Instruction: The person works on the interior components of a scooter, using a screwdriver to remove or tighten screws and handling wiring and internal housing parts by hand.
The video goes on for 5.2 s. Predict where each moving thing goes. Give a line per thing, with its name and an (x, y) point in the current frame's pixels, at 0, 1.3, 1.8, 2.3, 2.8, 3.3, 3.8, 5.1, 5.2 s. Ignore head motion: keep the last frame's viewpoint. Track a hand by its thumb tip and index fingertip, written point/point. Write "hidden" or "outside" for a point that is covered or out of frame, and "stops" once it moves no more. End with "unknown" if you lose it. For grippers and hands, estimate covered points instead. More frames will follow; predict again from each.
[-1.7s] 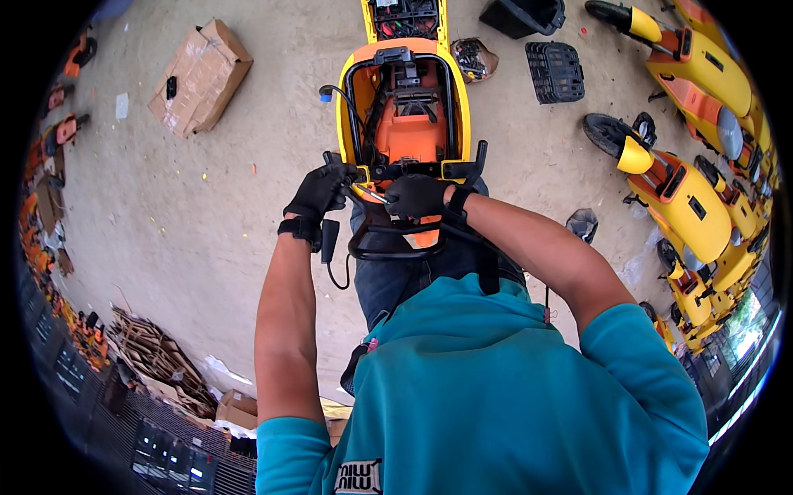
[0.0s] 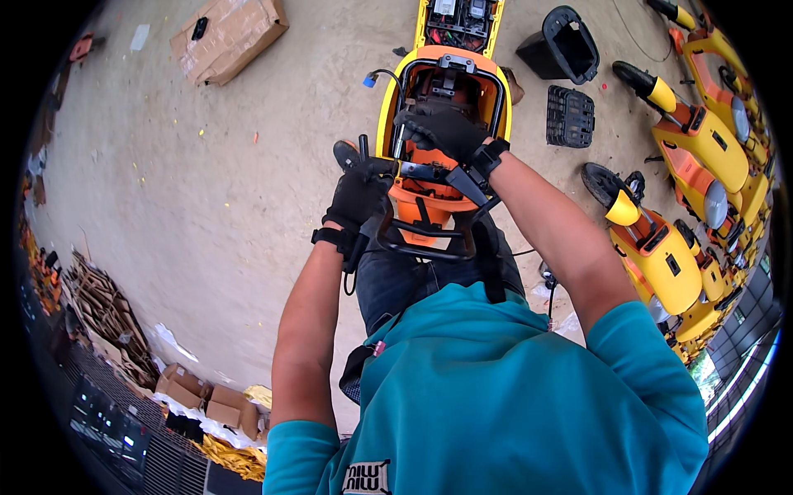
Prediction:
metal socket wrench: (399, 144) (402, 143) (404, 142) (404, 140) (404, 141) (369, 146) (349, 153) (421, 180) (420, 180)
left hand: (384, 180)/(390, 165) (396, 176)/(391, 169) (397, 175)/(384, 175) (400, 173)/(387, 175) (398, 173)/(387, 174) (399, 175)/(388, 171) (400, 184)/(394, 184) (379, 163)/(382, 167) (379, 163)/(381, 167)
right hand: (408, 126)/(398, 122) (399, 122)/(401, 125) (398, 122)/(413, 124) (404, 122)/(415, 130) (407, 126)/(414, 128) (357, 142)/(362, 139) (330, 145)/(337, 140) (446, 179)/(432, 176) (445, 180)/(432, 176)

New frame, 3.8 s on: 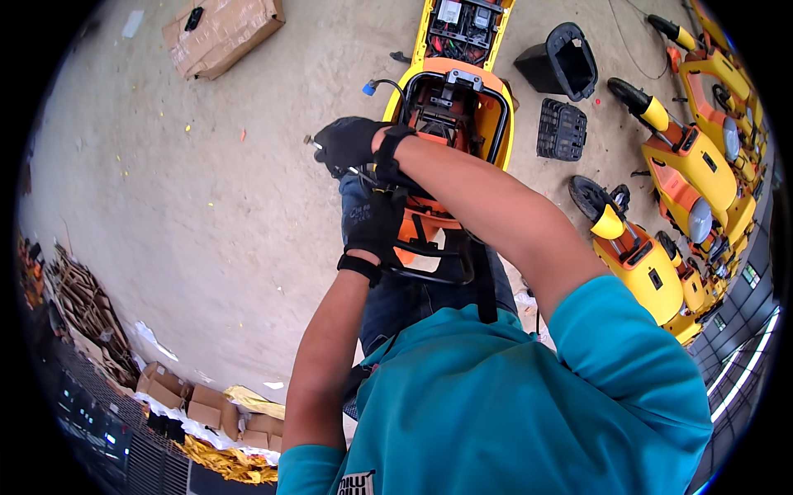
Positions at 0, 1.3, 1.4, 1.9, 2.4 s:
metal socket wrench: (346, 166) (420, 198) (419, 198) (415, 189) (366, 157)
left hand: (398, 200)/(390, 199) (378, 178)/(380, 182) (378, 178)/(379, 182) (378, 180)/(382, 185) (383, 193)/(385, 189)
right hand: (327, 156)/(334, 150) (446, 200)/(432, 195) (446, 201)/(431, 195) (440, 178)/(428, 181) (355, 138)/(366, 143)

